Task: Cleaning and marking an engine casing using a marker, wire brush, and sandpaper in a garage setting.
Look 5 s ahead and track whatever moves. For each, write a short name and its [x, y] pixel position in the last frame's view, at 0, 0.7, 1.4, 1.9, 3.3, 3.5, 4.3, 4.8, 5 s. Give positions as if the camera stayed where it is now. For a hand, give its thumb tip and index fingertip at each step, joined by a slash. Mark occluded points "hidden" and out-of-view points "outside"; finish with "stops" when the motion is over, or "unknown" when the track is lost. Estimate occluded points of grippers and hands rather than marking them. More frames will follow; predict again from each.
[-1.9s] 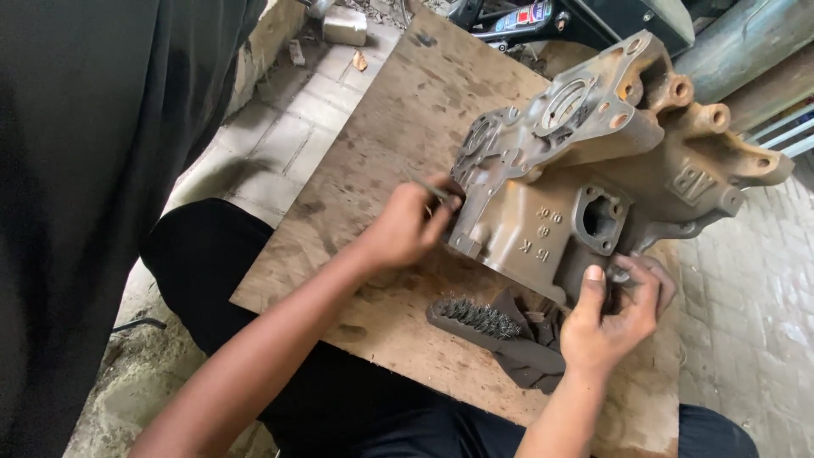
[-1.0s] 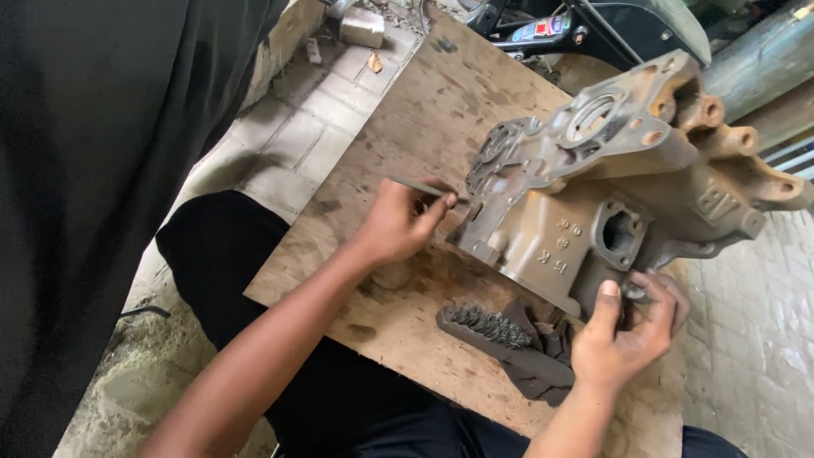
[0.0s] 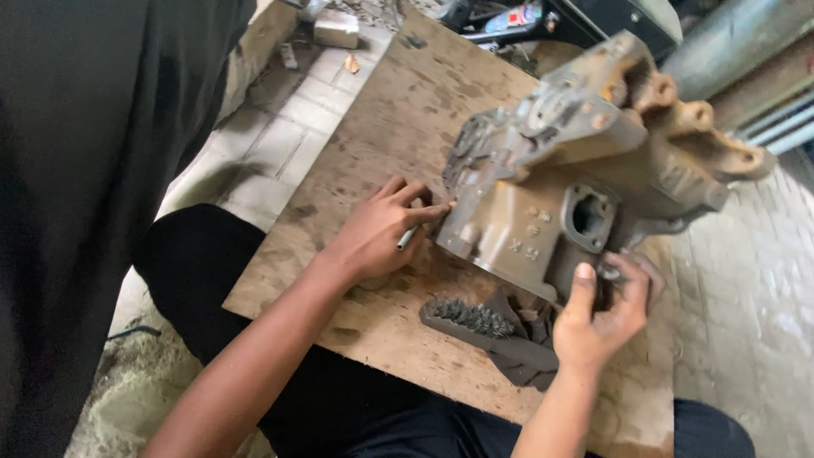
rusty metal engine block: [585, 172] [597, 184] [634, 231] [576, 222] [523, 264] [525, 264] [557, 280] [575, 279] [578, 277]
small thin-handled wire brush: [410, 235] [401, 234] [671, 416] [615, 315] [511, 362] [517, 371] [575, 369] [625, 367] [641, 394]
left hand: [422, 225]/[444, 209] [415, 241]/[441, 233] [594, 388]/[606, 329] [615, 152]/[635, 114] [533, 355]/[545, 303] [546, 351]/[538, 294] [522, 352]/[513, 298] [550, 354]/[546, 290] [558, 351]/[551, 289]
right hand: [581, 263]/[605, 256] [588, 267]/[609, 259] [633, 382]/[631, 359] [608, 297]/[604, 291] [506, 345]/[521, 339] [513, 353]/[519, 344] unknown

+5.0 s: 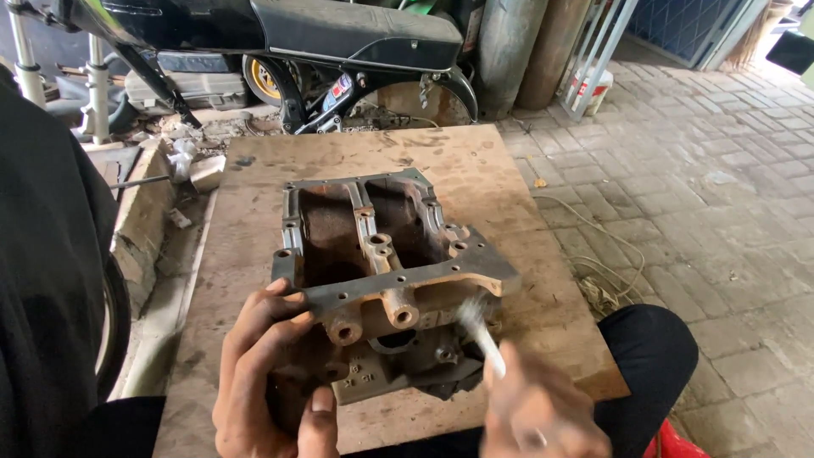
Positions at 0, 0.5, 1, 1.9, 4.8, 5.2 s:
rusty metal engine block: [375, 280] [373, 279] [382, 282] [377, 282] [333, 309] [313, 317]
small thin-handled wire brush: [487, 343] [473, 341] [459, 376] [473, 341] [362, 443] [323, 456]
left hand: [324, 384]/[311, 325] [316, 382]/[308, 327] [322, 387]/[314, 329] [314, 389]/[308, 334] outside/[262, 322] outside/[242, 323]
right hand: [517, 418]/[511, 445] [527, 404]/[510, 445] [496, 400]/[478, 397] [539, 432]/[512, 441] outside outside

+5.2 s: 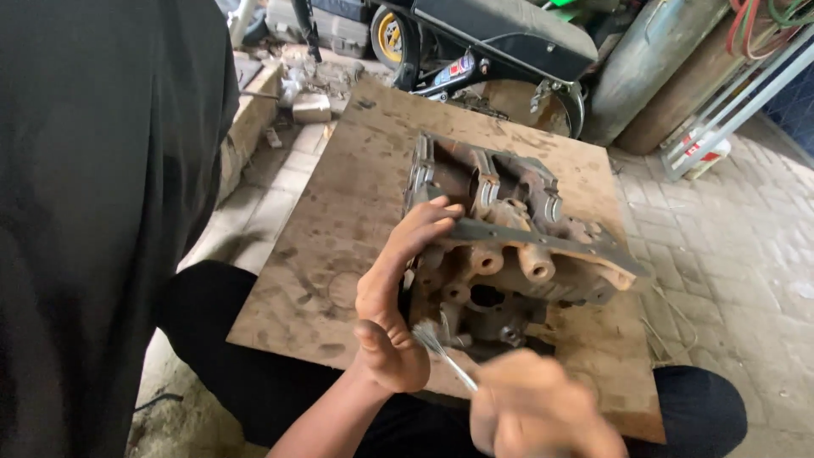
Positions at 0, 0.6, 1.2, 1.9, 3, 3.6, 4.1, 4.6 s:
rusty metal engine block: [502, 248] [491, 247] [497, 250] [500, 249] [511, 190] [506, 189] [494, 207] [503, 218]
small thin-handled wire brush: [452, 363] [473, 337] [478, 370] [497, 378] [534, 289] [545, 314] [521, 319] [541, 348]
left hand: [359, 324]/[460, 229] [329, 333]/[442, 243] [342, 326]/[445, 249] [356, 322]/[448, 248] [469, 97]/[481, 90] [420, 285]/[416, 210] [410, 282]/[411, 210] [408, 295]/[402, 217]
right hand: [502, 432]/outside [552, 374]/[550, 415] [576, 411]/[590, 450] [634, 412]/[672, 427] [518, 266]/[546, 237] [499, 306]/[535, 264] [500, 302]/[526, 282] [515, 326]/[539, 301]

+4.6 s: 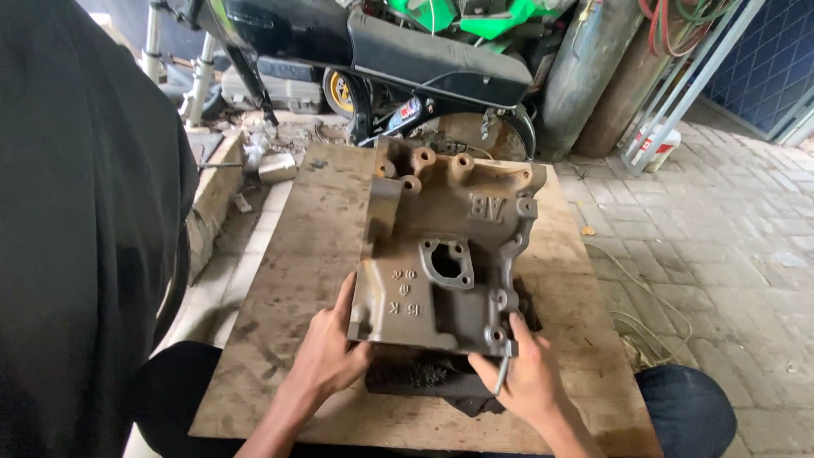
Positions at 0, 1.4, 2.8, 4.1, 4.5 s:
rusty metal engine block: [443, 248] [430, 211] [431, 199] [431, 212] [428, 208]
small thin-handled wire brush: [502, 371] [461, 283] [517, 309] [457, 346] [457, 346]
small dark sandpaper strip: [525, 305] [525, 305] hidden [524, 298] [510, 290]
left hand: [361, 343]/[346, 266] [367, 239]/[344, 249] [368, 222]/[364, 163] [365, 233]/[358, 172] [364, 232]/[360, 172]
right hand: [475, 354]/[492, 323] [483, 238]/[509, 262] [507, 275]/[493, 288] [522, 317]/[528, 302] [497, 327]/[484, 305]

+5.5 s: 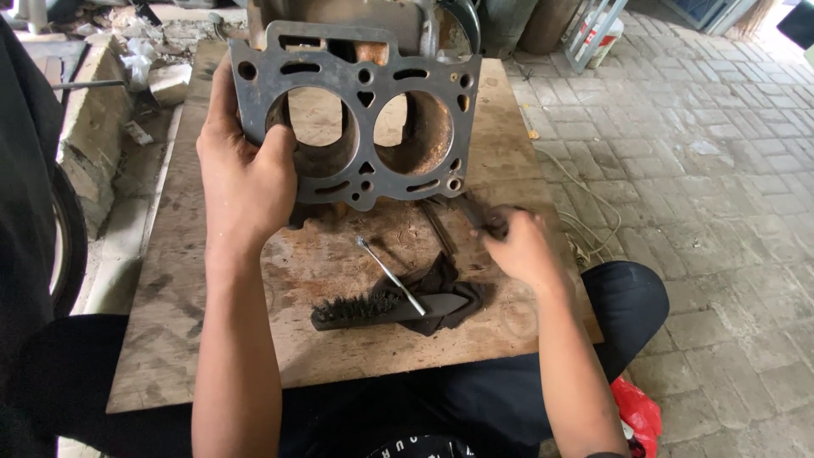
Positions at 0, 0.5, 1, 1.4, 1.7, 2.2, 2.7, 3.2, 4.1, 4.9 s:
worn pale sandpaper sheet: hidden [426, 270] [440, 269] [482, 237] [493, 229] [498, 263] [511, 274] [521, 272] [513, 260] [483, 166]
left hand: [271, 140]/[251, 48] [272, 140]/[247, 49] [268, 144]/[247, 54] [270, 157]/[245, 60] [268, 151]/[244, 61] [270, 142]/[246, 50] [266, 162]/[246, 73] [266, 175]/[245, 85] [279, 167]/[266, 80] [283, 143]/[268, 83]
right hand: [483, 230]/[486, 220] [431, 284]/[421, 264] [447, 278]/[446, 262] [475, 245]/[471, 237] [499, 238]/[501, 224] [516, 272]/[514, 267] [513, 271]/[512, 256] [520, 268]/[525, 257] [512, 277]/[519, 259] [443, 177]/[469, 167]

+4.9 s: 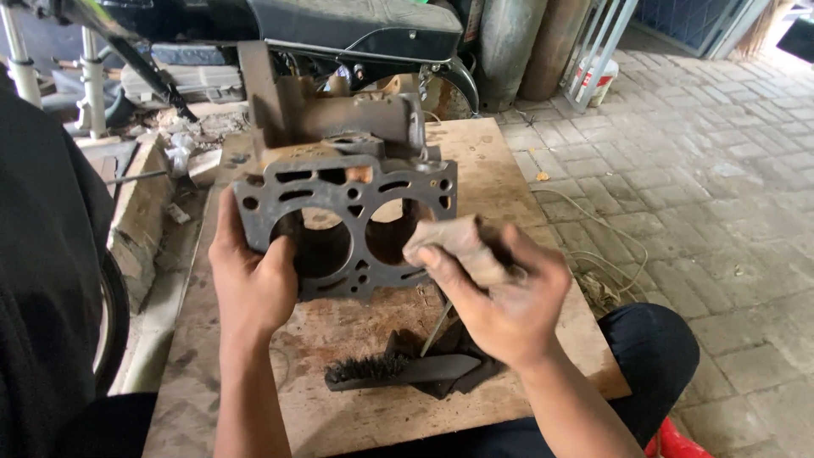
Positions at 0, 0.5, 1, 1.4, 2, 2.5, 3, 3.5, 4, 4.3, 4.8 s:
worn pale sandpaper sheet: [458, 248] [419, 220] [432, 230] [453, 224] [504, 178] [468, 204] [397, 231] [389, 241] [396, 266] [398, 260] hidden
left hand: [283, 238]/[267, 188] [280, 241]/[266, 171] [283, 240]/[266, 169] [286, 243]/[268, 172] [279, 244]/[260, 174] [279, 243]/[260, 175] [275, 242]/[254, 175] [270, 246]/[246, 181] [266, 266]/[243, 194] [271, 264]/[244, 192] [270, 245]/[258, 191]
right hand: [423, 261]/[443, 252] [423, 222]/[419, 233] [432, 242]/[423, 234] [480, 188]/[458, 199] [532, 186]/[559, 182] [488, 218]/[511, 205] [389, 293]/[366, 239] [316, 352]/[315, 240] [355, 434]/[310, 300] [357, 435]/[330, 317] [367, 370]/[414, 318]

